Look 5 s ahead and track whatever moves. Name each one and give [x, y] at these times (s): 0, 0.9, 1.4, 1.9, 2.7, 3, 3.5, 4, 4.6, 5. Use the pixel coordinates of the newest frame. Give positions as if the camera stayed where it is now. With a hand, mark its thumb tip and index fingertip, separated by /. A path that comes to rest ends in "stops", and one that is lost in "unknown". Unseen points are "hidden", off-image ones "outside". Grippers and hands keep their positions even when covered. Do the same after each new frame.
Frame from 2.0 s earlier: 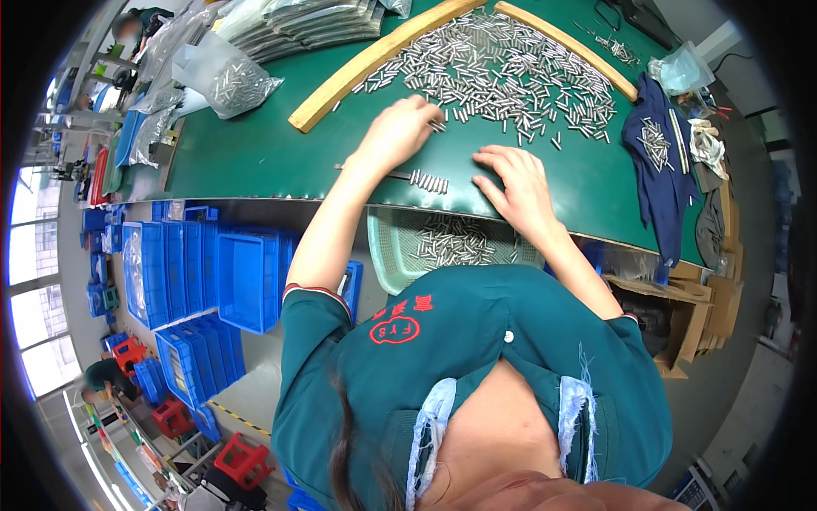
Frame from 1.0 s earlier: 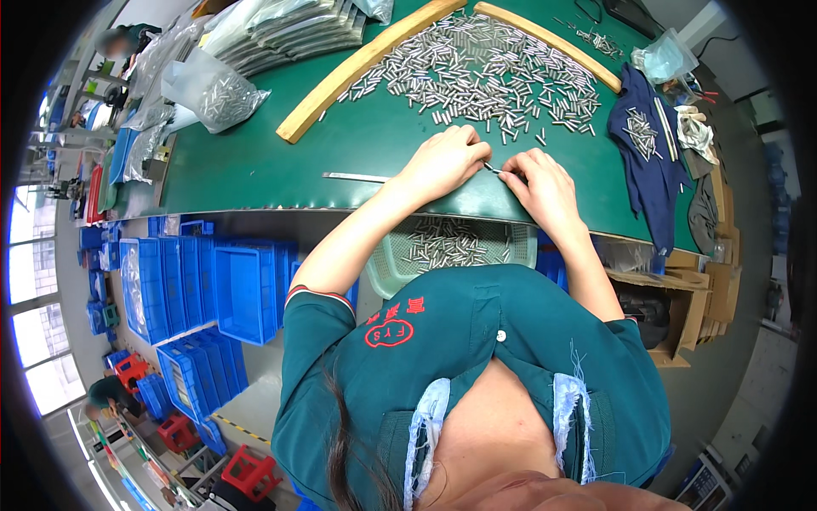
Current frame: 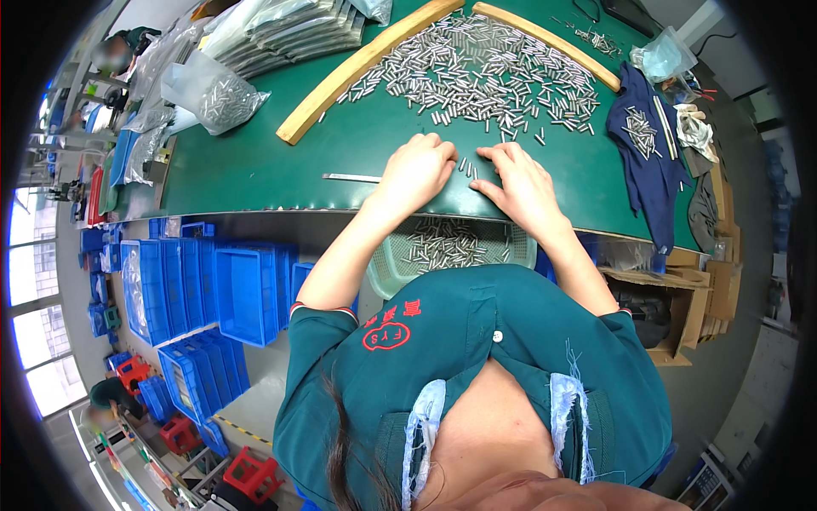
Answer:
bunch of small metal pins: [468, 169] [451, 188] [438, 191] stops
bunch of small metal pins: hidden hidden [442, 116] [458, 148] [488, 180] [501, 184] [497, 182] [503, 180] [492, 185] [459, 189]
left hand: [449, 164]/[447, 158] [404, 161]/[407, 150] [430, 120]/[444, 110] [452, 149]/[448, 134] [469, 191]/[471, 177] [463, 182]/[469, 169] [477, 192]/[478, 183] [480, 192]/[481, 181] [439, 160]/[444, 146] [436, 159]/[440, 146]
right hand: [477, 186]/[483, 152] [450, 197]/[447, 178] [481, 170]/[481, 155] [476, 175]/[478, 156] [502, 199]/[508, 174] [506, 193]/[507, 167] [511, 196]/[509, 169] [515, 191]/[518, 164] [490, 194]/[491, 176] [481, 191]/[483, 167]

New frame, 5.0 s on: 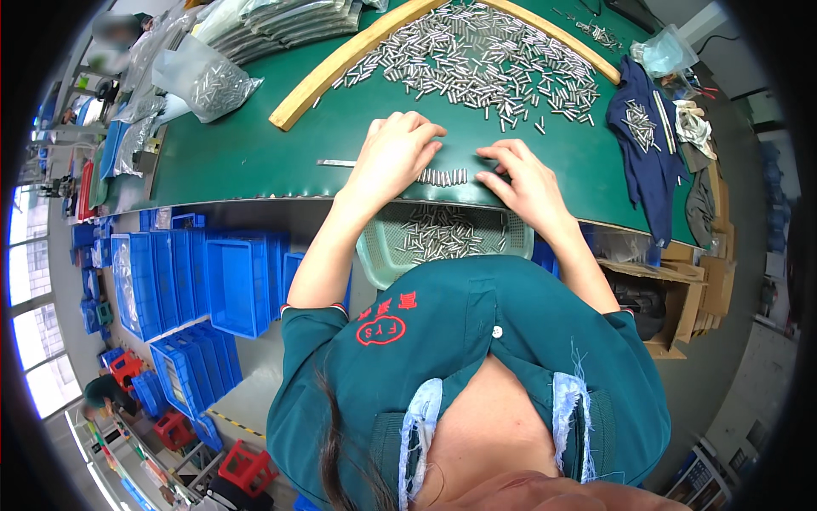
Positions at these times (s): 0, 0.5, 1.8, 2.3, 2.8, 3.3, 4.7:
bunch of small metal pins: hidden [468, 104] [479, 146] [485, 149] [487, 153] [489, 157] [478, 184]
left hand: [434, 146]/[439, 133] [464, 111]/[469, 93] [471, 150]/[466, 135] [471, 150]/[476, 144] [478, 153]/[481, 142] [465, 149]/[461, 141] [470, 195]/[475, 175]
right hand: [480, 179]/[482, 155] [513, 161]/[518, 141] [496, 170]/[497, 155] [502, 162]/[503, 149] [498, 165]/[501, 153] [505, 162]/[507, 142] [490, 196]/[493, 176]

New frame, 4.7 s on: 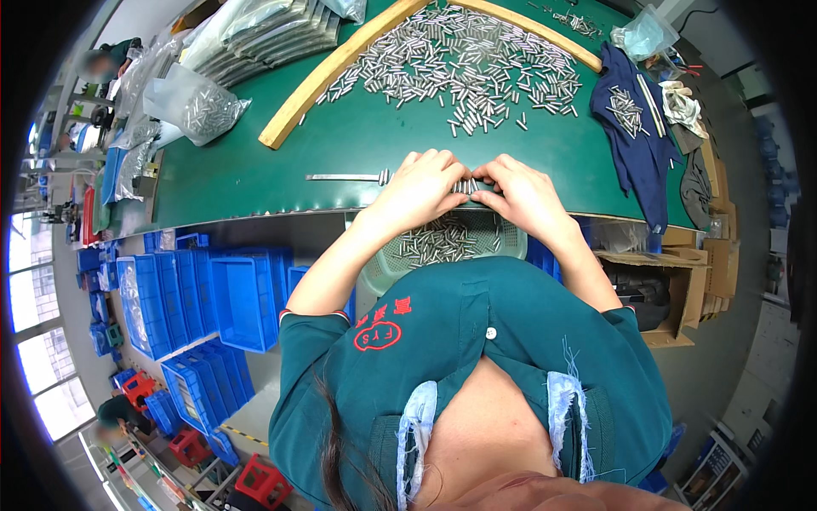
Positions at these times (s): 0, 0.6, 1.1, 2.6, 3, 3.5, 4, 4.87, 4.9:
bunch of small metal pins: hidden [463, 134] [472, 144] [476, 152] [476, 153] [486, 153] [480, 155] [486, 182] [486, 183]
left hand: [458, 197]/[462, 177] [448, 135]/[457, 123] [467, 150]/[468, 137] [456, 156]/[456, 142] [453, 154]/[457, 148] [455, 158]/[458, 152] [451, 162]/[456, 155] [473, 253]/[479, 247] [475, 255]/[481, 249]
right hand: [478, 197]/[480, 176] [483, 155]/[481, 133] [491, 178]/[487, 167] [475, 159]/[480, 143] [473, 163]/[479, 144] [502, 163]/[510, 152] [476, 164]/[478, 146] [490, 192]/[490, 168] [487, 194]/[487, 170]

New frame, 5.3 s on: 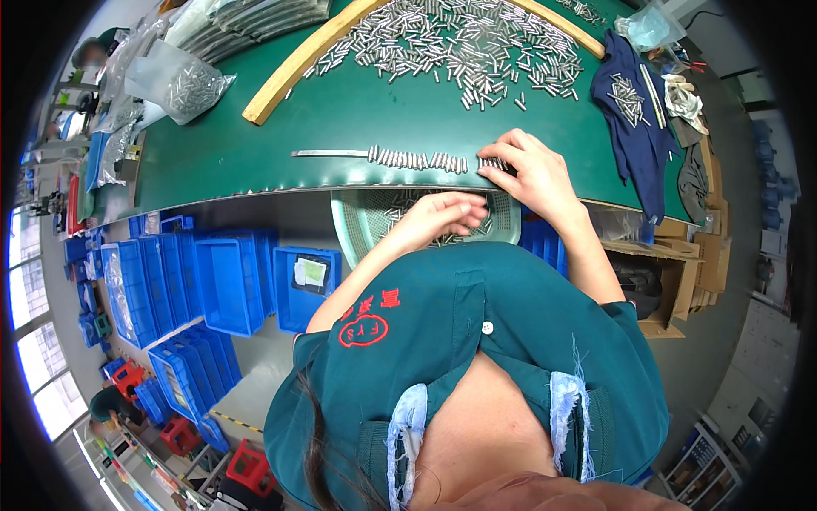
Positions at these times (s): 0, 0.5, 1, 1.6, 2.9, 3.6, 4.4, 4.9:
bunch of small metal pins: [449, 164] [449, 164] [449, 164] [449, 164] [449, 164] [449, 163] [470, 186] [465, 190]
bunch of small metal pins: [492, 164] [484, 191] [474, 190] [470, 189] [469, 196] hidden hidden hidden
left hand: [467, 204]/[482, 203] [476, 189]/[492, 198] [469, 198]/[484, 194] [469, 196]/[484, 199] [429, 205]/[444, 193] [445, 215]/[458, 209] [464, 189]/[479, 195] [459, 197]/[475, 201]
right hand: [487, 171]/[488, 157] [492, 197]/[482, 175] [488, 198]/[473, 161] [485, 198]/[472, 166] [472, 182]/[461, 188] [439, 171]/[444, 155] [478, 191]/[459, 164] [475, 199]/[458, 155]

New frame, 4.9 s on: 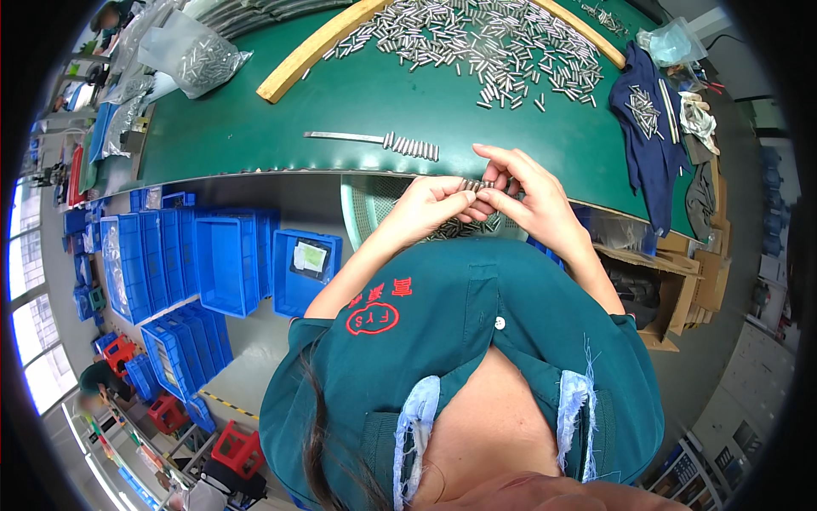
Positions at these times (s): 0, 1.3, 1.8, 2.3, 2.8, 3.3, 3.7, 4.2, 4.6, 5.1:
bunch of small metal pins: [423, 149] [423, 149] [423, 149] [435, 148] [470, 175] [471, 181] [473, 178] [467, 175] [467, 191] [457, 204]
left hand: [472, 192]/[487, 197] [421, 173]/[437, 173] [408, 183]/[418, 180] [421, 188]/[434, 187] [456, 171]/[476, 188] [461, 183]/[477, 187] [464, 185]/[474, 185] [460, 187]/[465, 181] [459, 199]/[460, 199] [405, 170]/[415, 169]
right hand: [488, 195]/[476, 149] [475, 177]/[461, 187] [447, 180]/[447, 168] [428, 154]/[435, 139] [468, 181]/[466, 166] [476, 187]/[462, 162] [474, 190]/[462, 157] [468, 187]/[456, 164] [461, 178]/[453, 182] [453, 190]/[445, 196]

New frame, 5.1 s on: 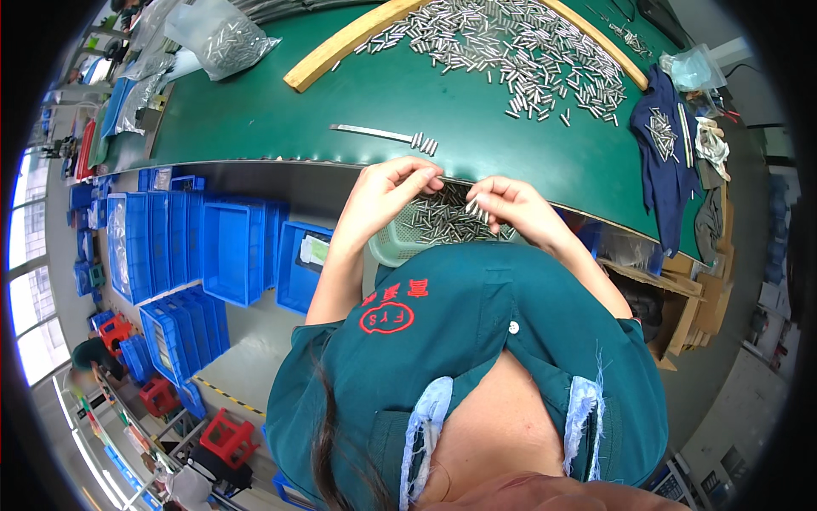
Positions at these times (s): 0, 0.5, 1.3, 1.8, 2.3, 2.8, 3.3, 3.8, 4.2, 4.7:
bunch of small metal pins: [424, 144] [426, 142] [486, 187] [487, 188] [483, 188] [484, 187] [482, 186] [475, 186] [489, 184] hidden
left hand: [429, 172]/[438, 172] [426, 184]/[433, 181] [477, 183]/[494, 196] [482, 193]/[492, 198] [475, 193]/[485, 192] [475, 192]/[483, 190] [474, 193]/[483, 192] [472, 193]/[476, 190] [461, 200]/[470, 196] [381, 185]/[390, 176]
right hand: [474, 195]/[465, 201] [429, 156]/[436, 126] [481, 194]/[483, 178] [497, 195]/[478, 166] [495, 199]/[482, 156] [493, 200]/[478, 151] [494, 195]/[481, 146] [485, 191]/[472, 172] [486, 173]/[475, 181] [484, 204]/[475, 198]

